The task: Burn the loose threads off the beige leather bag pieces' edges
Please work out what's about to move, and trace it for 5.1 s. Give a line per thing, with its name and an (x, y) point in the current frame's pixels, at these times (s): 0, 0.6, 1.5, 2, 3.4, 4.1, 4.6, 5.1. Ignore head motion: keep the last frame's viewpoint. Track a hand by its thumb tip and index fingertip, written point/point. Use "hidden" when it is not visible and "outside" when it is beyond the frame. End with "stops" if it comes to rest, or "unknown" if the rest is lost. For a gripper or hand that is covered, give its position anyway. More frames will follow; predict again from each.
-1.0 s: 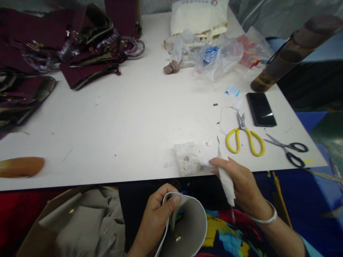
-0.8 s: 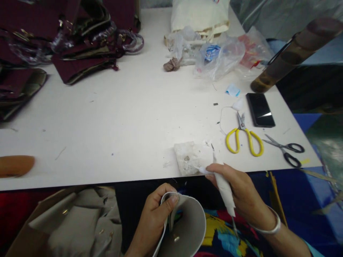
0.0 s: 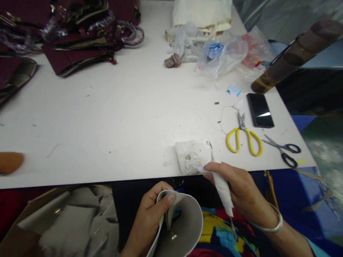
beige leather bag: (179, 226) (178, 227) (178, 228) (173, 230) (169, 237) (175, 241) (183, 242) (186, 244)
white-wrapped metal-tipped tool: (223, 191) (223, 191) (224, 193) (223, 192) (220, 193) (213, 156) (248, 183) (240, 186)
small white glue bottle with red label: (203, 170) (202, 170) (203, 170) (199, 169) (198, 171) (201, 150) (203, 151) (203, 151)
left hand: (175, 193)/(172, 201) (173, 194)/(170, 202) (174, 194)/(171, 201) (171, 195)/(169, 202) (168, 199)/(167, 208) (173, 203)/(171, 207) (183, 201)/(180, 204) (190, 203)/(185, 204)
right hand: (208, 178)/(204, 171) (208, 178)/(204, 172) (212, 177)/(205, 175) (216, 176)/(201, 174) (215, 178)/(200, 174) (208, 152)/(199, 147) (217, 174)/(216, 166) (212, 177)/(212, 171)

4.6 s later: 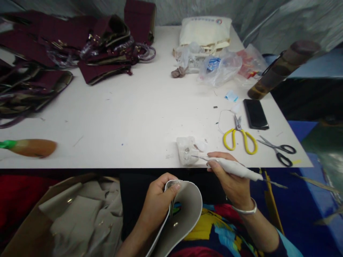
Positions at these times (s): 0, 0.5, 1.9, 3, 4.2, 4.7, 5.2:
beige leather bag: (178, 218) (181, 220) (177, 234) (182, 225) (173, 218) (172, 224) (173, 227)
white-wrapped metal-tipped tool: (235, 168) (229, 172) (225, 171) (229, 178) (233, 176) (215, 172) (221, 215)
left hand: (181, 184)/(178, 189) (186, 186)/(182, 190) (190, 191)/(188, 192) (191, 192)/(187, 196) (181, 180)/(177, 183) (183, 183)/(179, 186) (183, 186)/(179, 187)
right hand: (210, 161)/(209, 156) (206, 165)/(206, 160) (204, 173)/(202, 174) (209, 176)/(205, 179) (204, 166)/(202, 164) (195, 174)/(193, 175) (191, 204)/(190, 204)

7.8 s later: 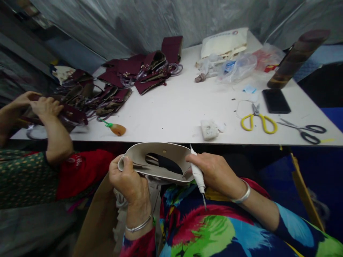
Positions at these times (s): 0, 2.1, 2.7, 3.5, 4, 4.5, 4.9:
beige leather bag: (158, 163) hidden (200, 172) (199, 172) (198, 175) stops
white-wrapped metal-tipped tool: (198, 175) (246, 144) (239, 134) (235, 131) (234, 137) (231, 136) (234, 146)
right hand: (189, 169)/(189, 166) (224, 138)/(223, 136) (222, 131)/(223, 130) (218, 129)/(219, 129) (217, 138)/(216, 141) (215, 139)/(215, 144) (217, 144)/(216, 148)

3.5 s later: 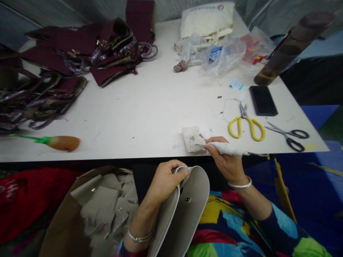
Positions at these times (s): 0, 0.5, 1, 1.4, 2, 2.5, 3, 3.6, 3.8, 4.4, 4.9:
beige leather bag: (182, 211) (182, 213) (182, 215) (181, 215) (180, 218) (177, 225) (113, 255) (106, 222) (96, 230) (126, 198) (124, 217)
white-wrapped metal-tipped tool: (226, 148) (226, 158) (221, 156) (225, 167) (233, 173) (236, 177) (245, 186) (167, 226) (154, 234) (161, 214) (178, 211)
left hand: (189, 172)/(189, 171) (189, 174)/(189, 174) (191, 176)/(192, 177) (191, 175)/(190, 176) (187, 175)/(186, 176) (183, 179)/(182, 178) (84, 183)/(80, 180) (43, 233)/(34, 237) unknown
right hand: (206, 146)/(206, 144) (205, 160)/(203, 162) (202, 160)/(202, 164) (205, 165)/(203, 168) (212, 167)/(208, 164) (216, 169)/(210, 164) (217, 171)/(211, 161) (154, 226)/(150, 215) (149, 227)/(142, 217) (161, 208)/(150, 199) (170, 206)/(164, 200)

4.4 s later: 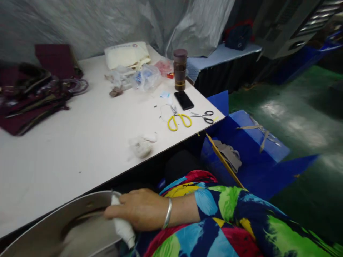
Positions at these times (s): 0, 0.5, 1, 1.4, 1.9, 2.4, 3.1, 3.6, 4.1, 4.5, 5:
beige leather bag: (72, 230) (76, 252) outside outside outside (142, 215) (141, 206) (139, 214) (138, 219) (138, 219) (141, 212)
white-wrapped metal-tipped tool: (123, 225) (135, 209) (112, 235) (130, 198) (148, 184) (168, 143) (162, 146) (156, 145) (163, 152) (161, 154) (164, 160)
right hand: (120, 219)/(108, 217) (128, 211)/(116, 207) (104, 238)/(77, 246) (119, 198)/(113, 186) (127, 186)/(124, 175) (153, 146)/(156, 144) (149, 150)/(147, 147) (143, 149)/(144, 148) (149, 161)/(152, 164) (147, 164)/(150, 167) (150, 163)/(151, 169)

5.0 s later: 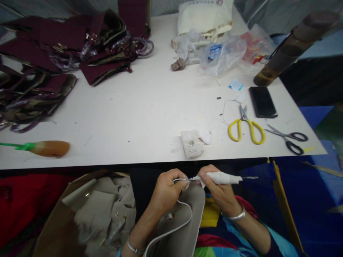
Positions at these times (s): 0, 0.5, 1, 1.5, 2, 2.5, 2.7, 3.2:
beige leather bag: (180, 223) (172, 221) (169, 224) (165, 233) (164, 235) (163, 237) (163, 242) (169, 256)
white-wrapped metal-tipped tool: (221, 178) (237, 163) (218, 158) (213, 167) (201, 170) (203, 188) (207, 212) (197, 203)
left hand: (186, 182)/(186, 185) (179, 177)/(179, 179) (177, 179)/(177, 180) (175, 182)/(174, 183) (173, 184)/(174, 183) (172, 183)/(170, 183) (172, 184)/(170, 184) (173, 188)/(176, 191)
right hand: (201, 172)/(199, 177) (210, 152)/(211, 154) (198, 153)/(199, 153) (191, 170)/(192, 172) (181, 176)/(183, 176) (180, 193)/(179, 190) (182, 206)/(177, 202) (181, 194)/(181, 191)

